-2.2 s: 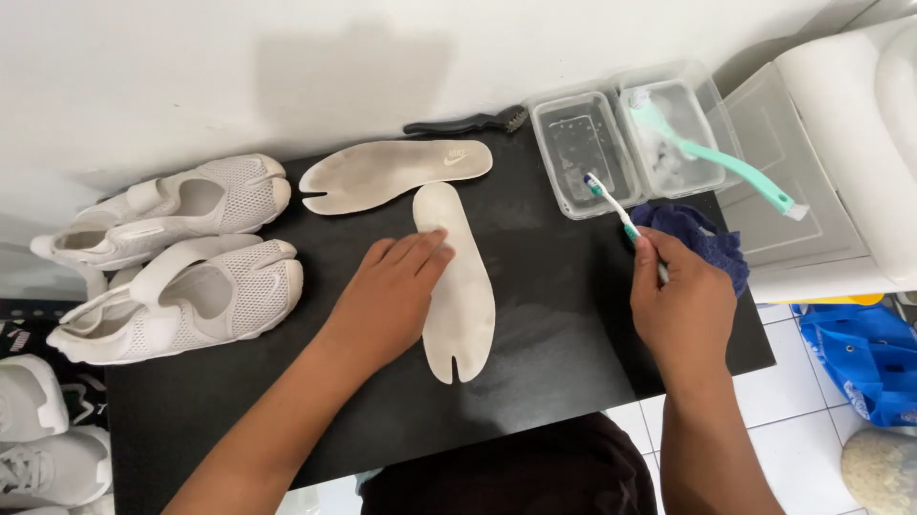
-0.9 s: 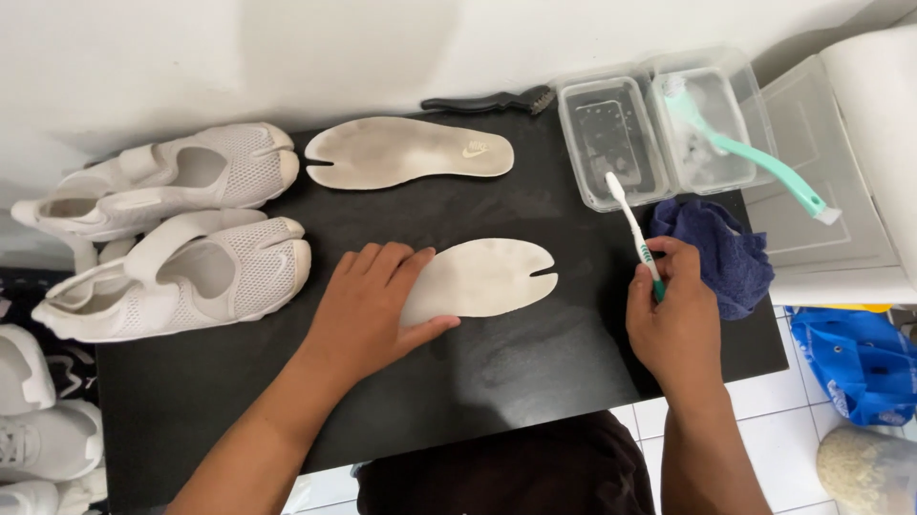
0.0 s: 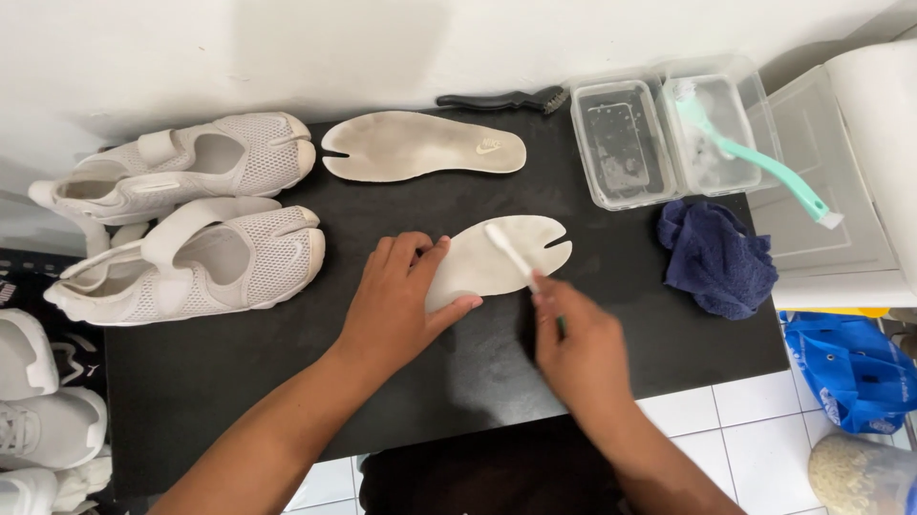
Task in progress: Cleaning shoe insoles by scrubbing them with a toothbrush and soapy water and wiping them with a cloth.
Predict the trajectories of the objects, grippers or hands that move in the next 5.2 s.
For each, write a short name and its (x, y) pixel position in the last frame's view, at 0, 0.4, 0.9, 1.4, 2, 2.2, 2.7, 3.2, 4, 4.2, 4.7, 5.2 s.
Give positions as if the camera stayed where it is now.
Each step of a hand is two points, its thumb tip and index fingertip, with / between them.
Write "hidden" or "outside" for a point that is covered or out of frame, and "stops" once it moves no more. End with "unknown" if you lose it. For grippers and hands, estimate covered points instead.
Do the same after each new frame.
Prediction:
white and green toothbrush: (539, 285) (529, 286) (568, 276) (549, 273) (537, 291) (569, 276) (508, 290) (565, 278) (569, 289) (567, 291) (555, 289) (524, 325)
left hand: (474, 298)/(444, 246) (471, 298)/(444, 246) (471, 300)/(469, 261) stops
right hand: (538, 298)/(532, 286) (522, 301)/(520, 291) (569, 294)/(567, 281) (550, 294)/(544, 277) (537, 308)/(533, 309) (573, 293)/(573, 295) (516, 311)/(506, 271) (569, 297)/(566, 309) (579, 309)/(568, 271) (572, 307)/(568, 270) (565, 305)/(551, 274) (538, 346)/(523, 309)

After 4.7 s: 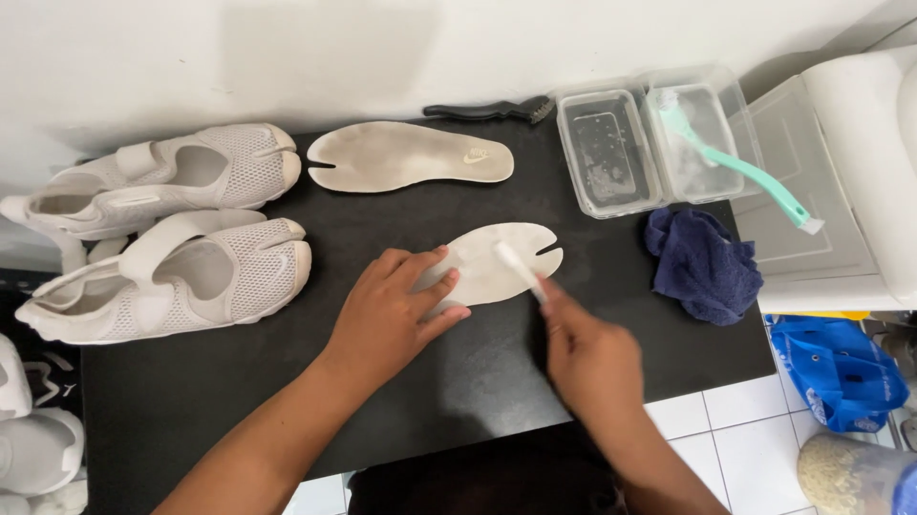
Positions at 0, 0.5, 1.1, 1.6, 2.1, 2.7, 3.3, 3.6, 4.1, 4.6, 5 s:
white and green toothbrush: (545, 299) (515, 335) (551, 331) (550, 335) (549, 320) (562, 294) (552, 270) (523, 286) (538, 285) (513, 291) (519, 274)
left hand: (466, 311)/(455, 277) (467, 311)/(455, 277) (462, 308)/(458, 277) (464, 311)/(463, 277) (465, 311)/(464, 277) (466, 310)/(464, 278) (463, 309)/(461, 290) (457, 313)/(459, 293) (455, 311)/(453, 295) (458, 313)/(454, 299) (453, 317)/(451, 302)
right hand: (555, 315)/(541, 284) (529, 356)/(513, 319) (559, 352)/(549, 315) (560, 359)/(546, 332) (550, 338)/(542, 317) (554, 301)/(578, 324) (545, 276)/(564, 293) (514, 292)/(534, 306) (537, 291)/(548, 313) (513, 296)/(531, 315) (514, 277)/(536, 299)

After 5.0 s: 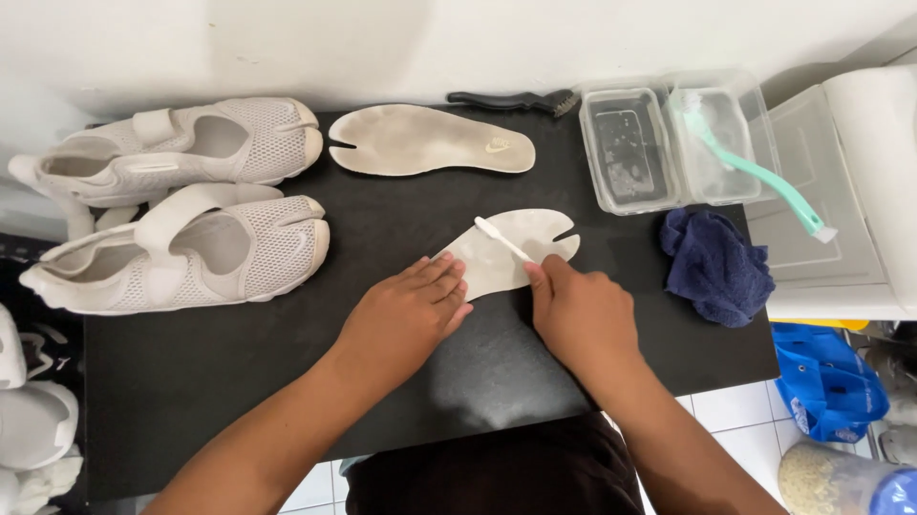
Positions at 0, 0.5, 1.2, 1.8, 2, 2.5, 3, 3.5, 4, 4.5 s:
white and green toothbrush: (534, 266) (543, 285) (571, 298) (574, 309) (605, 297) (615, 295) (606, 294) (573, 300) (578, 281) (590, 268)
right hand: (530, 269)/(550, 292) (536, 292)/(559, 315) (565, 308)/(587, 332) (570, 322)/(592, 345) (600, 307)/(618, 333) (610, 303)/(626, 330) (597, 299)/(615, 327) (574, 306)/(589, 336) (587, 305)/(569, 270) (599, 298)/(579, 249)

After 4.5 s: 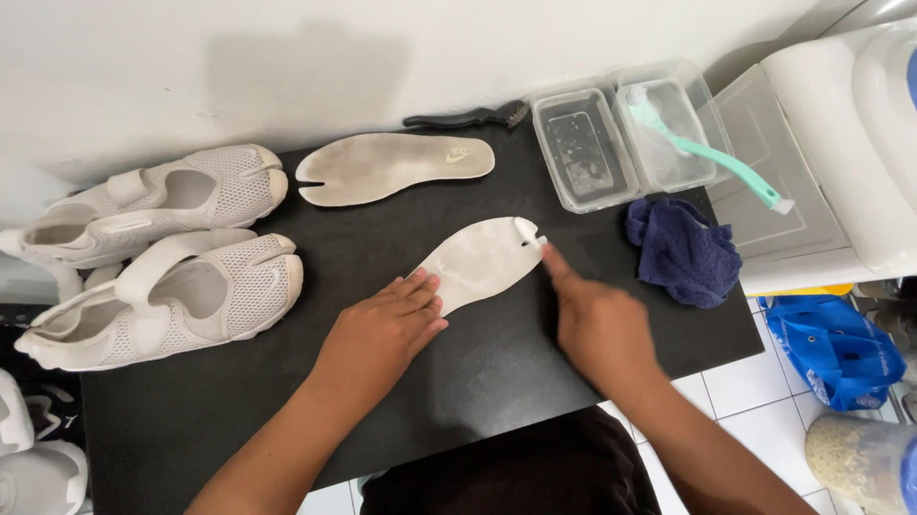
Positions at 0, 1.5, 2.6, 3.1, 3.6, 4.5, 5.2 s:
white and green toothbrush: (559, 267) (519, 285) (536, 297) (556, 286) (514, 269) (564, 267) (562, 265)
right hand: (572, 295)/(546, 250) (526, 307)/(505, 273) (542, 321)/(526, 296) (564, 308)/(548, 279) (511, 291)/(495, 271) (564, 281)/(550, 251) (564, 281)/(548, 251)

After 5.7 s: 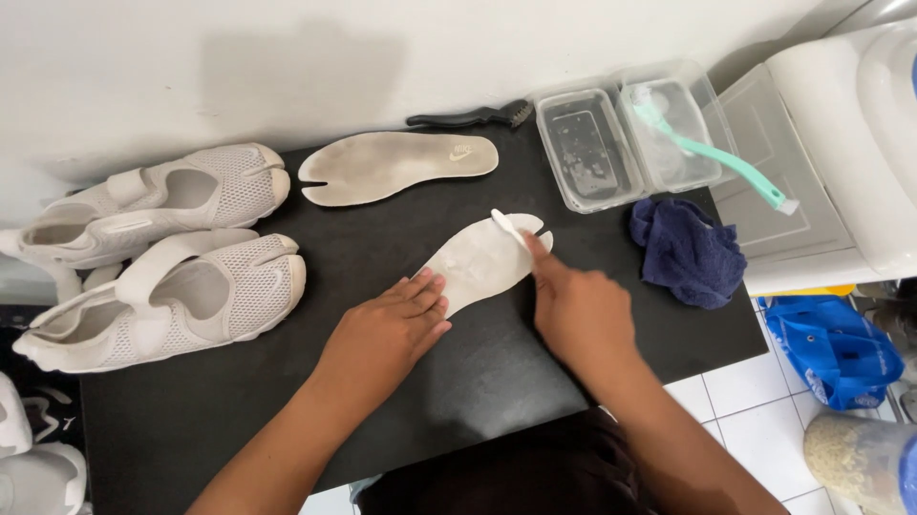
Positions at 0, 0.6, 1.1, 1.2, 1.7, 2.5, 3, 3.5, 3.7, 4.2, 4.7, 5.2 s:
white and green toothbrush: (539, 259) (526, 278) (527, 274) (524, 270) (510, 280) (530, 320) (566, 308) (575, 298) (551, 312) (557, 274) (518, 280) (552, 281)
right hand: (540, 279)/(525, 248) (525, 296)/(508, 268) (525, 290)/(510, 264) (523, 292)/(510, 268) (513, 303)/(496, 273) (541, 347)/(523, 300) (569, 327)/(559, 295) (575, 312)/(565, 280) (556, 332)/(542, 293) (551, 284)/(557, 275) (513, 291)/(523, 276) (560, 298)/(547, 274)

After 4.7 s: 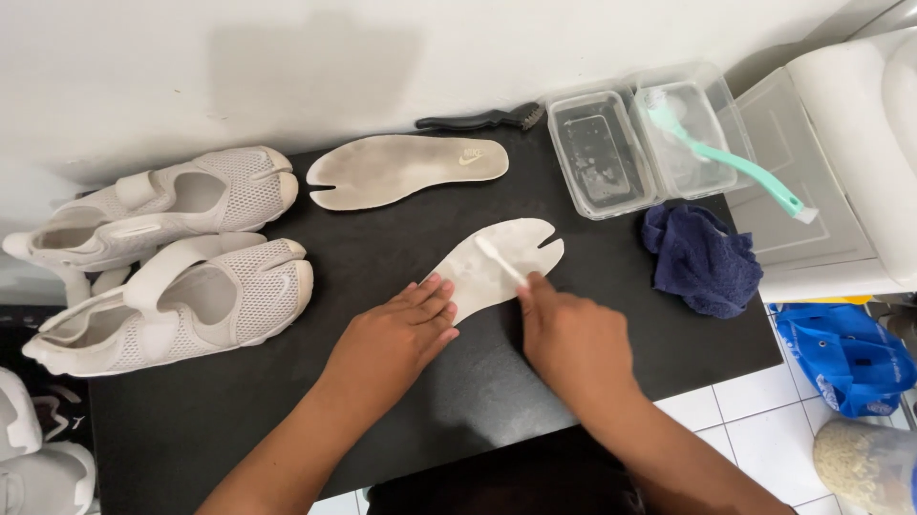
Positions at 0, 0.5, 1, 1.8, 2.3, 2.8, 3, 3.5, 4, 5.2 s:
white split-toe insole: (464, 282) (464, 281) (466, 285) (461, 292) (460, 300) (461, 296) (462, 293) (463, 296) (457, 299) (487, 303)
white and green toothbrush: (529, 286) (564, 288) (726, 197) (711, 183) stops
dark blue cloth: (701, 260) (701, 260) (701, 260) (673, 284) (646, 288) (454, 295) (457, 292) (571, 279) (476, 296) (656, 282)
left hand: (456, 330)/(459, 311) (456, 327)/(457, 310) (451, 330)/(450, 313) (440, 339)/(438, 306) (440, 340)/(442, 308) (434, 338)/(424, 312) (434, 337)/(423, 315) (436, 339)/(426, 313) (439, 338)/(427, 316) (474, 387)/(465, 369)
right hand: (524, 297)/(533, 281) (572, 306)/(558, 280) (719, 203)/(716, 180) (678, 287)/(685, 253) (630, 290)/(645, 240) (454, 311)/(429, 260) (454, 313)/(431, 271) (575, 293)/(557, 255) (484, 311)/(453, 273) (645, 277)/(655, 232)

